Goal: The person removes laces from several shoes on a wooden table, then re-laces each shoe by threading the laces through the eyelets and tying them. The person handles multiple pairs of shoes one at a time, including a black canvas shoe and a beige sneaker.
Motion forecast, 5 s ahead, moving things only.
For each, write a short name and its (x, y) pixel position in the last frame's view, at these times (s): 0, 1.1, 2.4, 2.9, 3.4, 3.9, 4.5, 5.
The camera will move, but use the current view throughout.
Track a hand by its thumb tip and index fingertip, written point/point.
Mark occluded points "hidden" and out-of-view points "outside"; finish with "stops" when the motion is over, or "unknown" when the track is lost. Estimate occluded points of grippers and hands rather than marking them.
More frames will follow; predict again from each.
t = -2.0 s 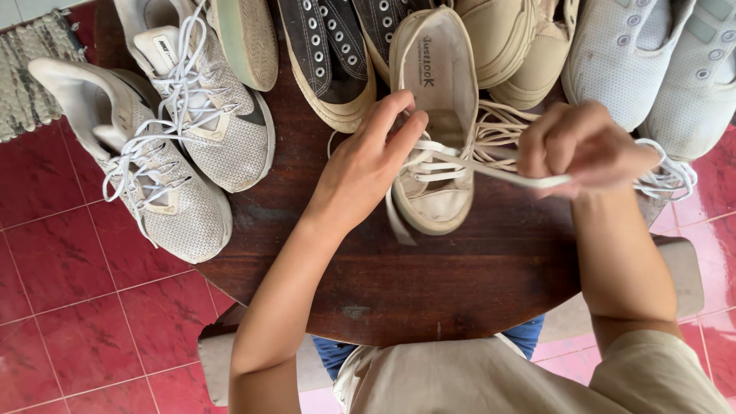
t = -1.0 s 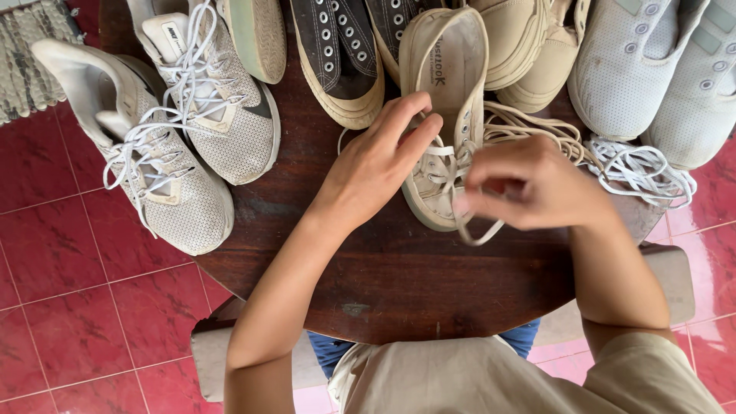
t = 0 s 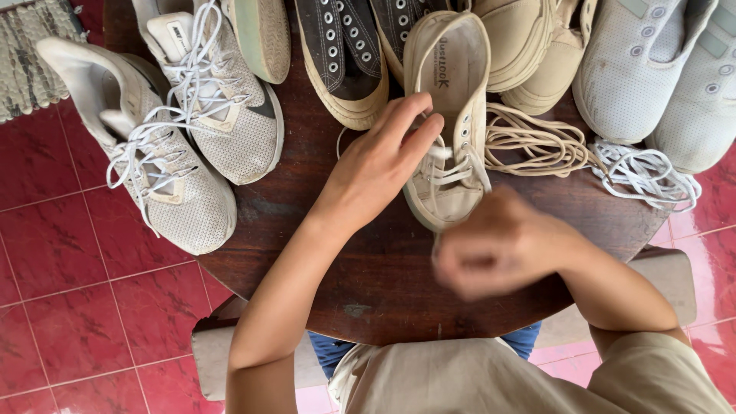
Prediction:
flat cream shoelace: (443, 177) (471, 178) (450, 170) (456, 128) (452, 171) (441, 169) (442, 174) (441, 176)
left hand: (405, 145)/(431, 115) (448, 165)/(447, 147) (434, 171)/(422, 173) (347, 114)/(349, 140) (429, 135)/(422, 131) (420, 133)/(423, 120) (430, 175)/(425, 171) (413, 168)/(436, 148)
right hand: (445, 274)/(462, 277) (477, 139)/(477, 126) (484, 139)/(479, 124) (487, 137)/(481, 126) (488, 137)/(482, 124) (473, 142)/(467, 131) (473, 150)/(476, 142) (461, 169)/(458, 148)

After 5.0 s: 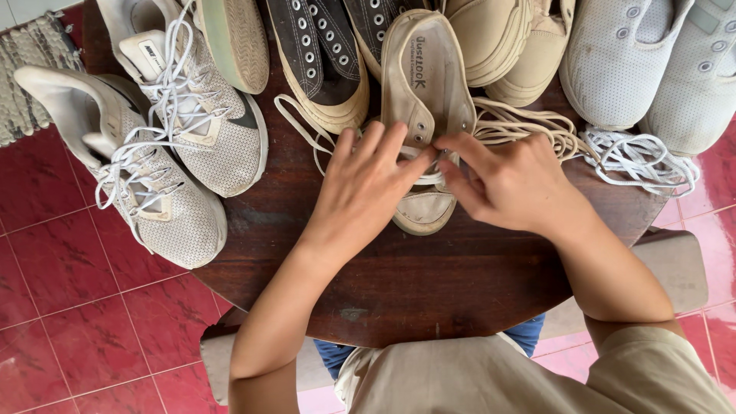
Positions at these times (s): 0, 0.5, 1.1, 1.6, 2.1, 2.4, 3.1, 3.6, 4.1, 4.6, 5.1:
flat cream shoelace: (428, 176) (419, 177) (414, 185) (427, 174) (444, 144) (448, 121) (443, 157) (437, 174) (437, 186) (438, 193) (417, 179)
left hand: (400, 168)/(422, 147) (393, 182)/(403, 148) (394, 178)/(413, 150) (411, 193)/(421, 171) (410, 148)/(402, 122) (425, 188)/(430, 181) (425, 192)/(421, 147) (433, 190)/(422, 145) (424, 186)/(420, 146) (421, 191)/(417, 151) (399, 192)/(402, 190)
right hand: (448, 167)/(444, 146) (449, 179)/(442, 158) (431, 185)/(431, 172) (465, 144)/(456, 139) (540, 97)/(534, 74) (491, 127)/(483, 125) (452, 218)/(452, 206) (441, 191)/(445, 187) (448, 171)/(460, 165) (440, 177)/(464, 178) (446, 174)/(444, 168)

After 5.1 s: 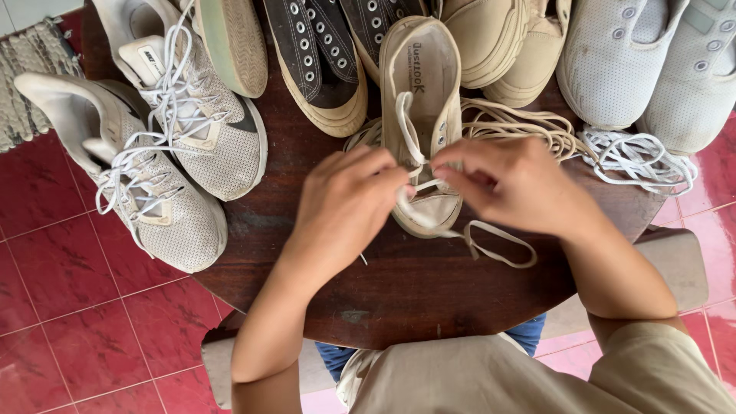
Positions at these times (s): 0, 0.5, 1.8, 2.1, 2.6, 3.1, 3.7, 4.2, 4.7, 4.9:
cream canvas sneaker: (421, 125) (421, 124) (428, 124) (426, 123) (419, 112) (424, 112) (413, 106) (406, 105) stops
flat cream shoelace: (416, 178) (408, 170) (412, 167) (412, 166) (430, 172) (440, 164) (478, 113) (496, 118) (443, 152) (417, 169)
left hand: (399, 191)/(401, 189) (379, 176)/(402, 155) (394, 176)/(406, 135) (387, 177)/(409, 138) (407, 156)/(414, 154) (417, 161)/(426, 155) (385, 125)/(386, 137) (371, 131)/(378, 129) (411, 168)/(402, 118) (405, 164)/(402, 150)
right hand: (445, 173)/(443, 167) (423, 173)/(417, 160) (431, 176)/(420, 157) (428, 177)/(427, 164) (465, 168)/(469, 181) (467, 160)/(451, 172) (565, 64)/(570, 44) (639, 49)/(633, 15) (484, 145)/(462, 126) (436, 148)/(427, 117)

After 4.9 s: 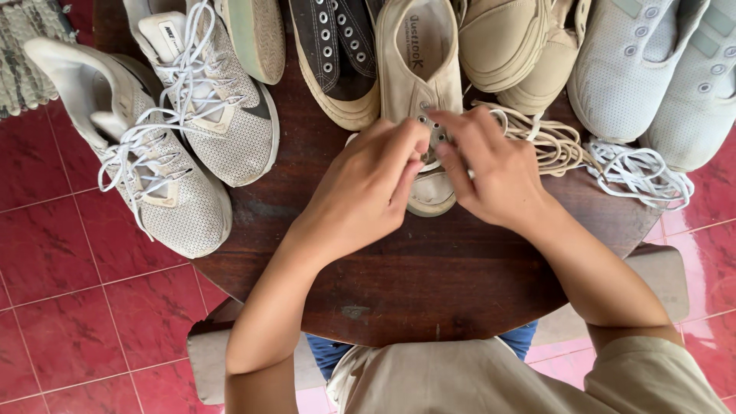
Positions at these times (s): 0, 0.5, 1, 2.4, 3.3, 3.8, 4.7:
cream canvas sneaker: (421, 103) (417, 104) (414, 102) (413, 112) (420, 118) (419, 119) (423, 126)
flat cream shoelace: (431, 167) (443, 163) (526, 146) (483, 176) (539, 170) (484, 145) (492, 235)
cream canvas sneaker: (253, 37) (253, 37) (253, 37) (253, 37) (253, 37) (253, 37) outside
left hand: (418, 162)/(418, 146) (419, 181)/(426, 130) (418, 181)/(425, 132) (407, 171)/(425, 134) (428, 179)/(431, 167) (423, 129)/(386, 78) (279, 36)/(225, 23)
right hand: (445, 149)/(440, 118) (436, 185)/(439, 173) (607, 106)/(612, 87) (540, 110)/(544, 118) outside/(679, 99) (499, 150)/(483, 141) (446, 98)/(476, 113)

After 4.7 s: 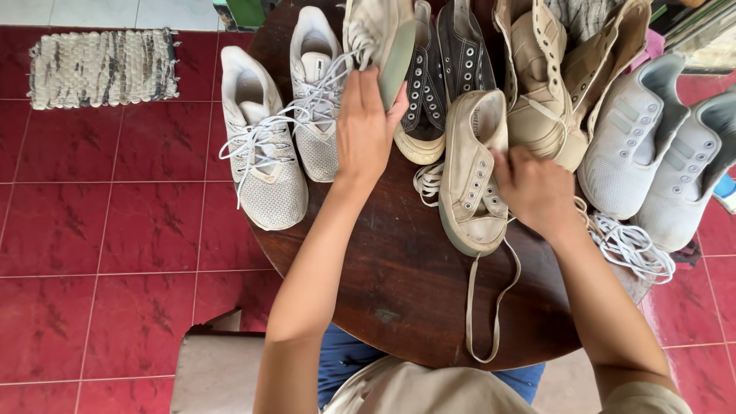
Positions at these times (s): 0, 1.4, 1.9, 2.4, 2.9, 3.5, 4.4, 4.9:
cream canvas sneaker: (474, 173) (376, 73) stops
cream canvas sneaker: (379, 44) (491, 161) (506, 153) (499, 149) (488, 151) stops
flat cream shoelace: (360, 48) (489, 167) (503, 148) (487, 167) (480, 171) (493, 161) (484, 167) (486, 153)
left hand: (405, 87)/(376, 72) (503, 272)/(477, 240) (501, 160)/(487, 158) (480, 157)/(490, 120) (478, 160)/(479, 148) (467, 170)/(478, 162) (469, 171)/(498, 134) (473, 141)/(473, 108)
right hand: (496, 154)/(515, 170) (497, 173)/(500, 166) (542, 156)/(547, 145) (498, 167)/(504, 139) (494, 169)/(493, 154) (627, 131)/(591, 147) (490, 163)/(488, 156) (616, 120)/(587, 124)

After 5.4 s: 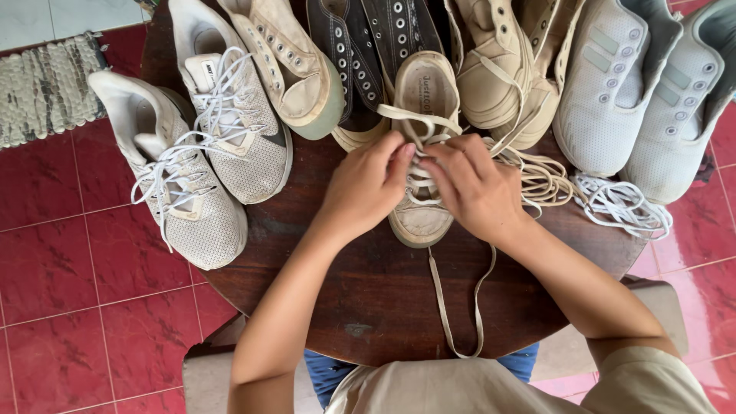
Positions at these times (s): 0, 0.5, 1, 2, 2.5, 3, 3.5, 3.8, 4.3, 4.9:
cream canvas sneaker: (423, 151) (427, 148) (432, 158) (440, 174) (441, 176) (441, 174) (447, 157) (446, 147) stops
flat cream shoelace: (421, 149) (435, 144) (442, 158) (447, 186) (452, 184) (455, 185) (458, 171) (453, 159) stops
left hand: (411, 151)/(408, 164) (428, 181)/(428, 183) (425, 159)/(417, 180) (431, 153)/(409, 158) (424, 189)/(428, 181) (443, 179)/(443, 170) (459, 182)/(454, 154) (426, 147)/(412, 141) (416, 143)/(399, 157) (426, 147)/(415, 155)
right hand: (426, 163)/(438, 149) (445, 157)/(443, 154) (444, 241)/(439, 233) (448, 281)/(452, 287) (474, 164)/(474, 153) (451, 176)/(464, 167) (482, 160)/(475, 159) (486, 145)/(479, 145) (482, 143)/(476, 143) (480, 144)/(476, 146)

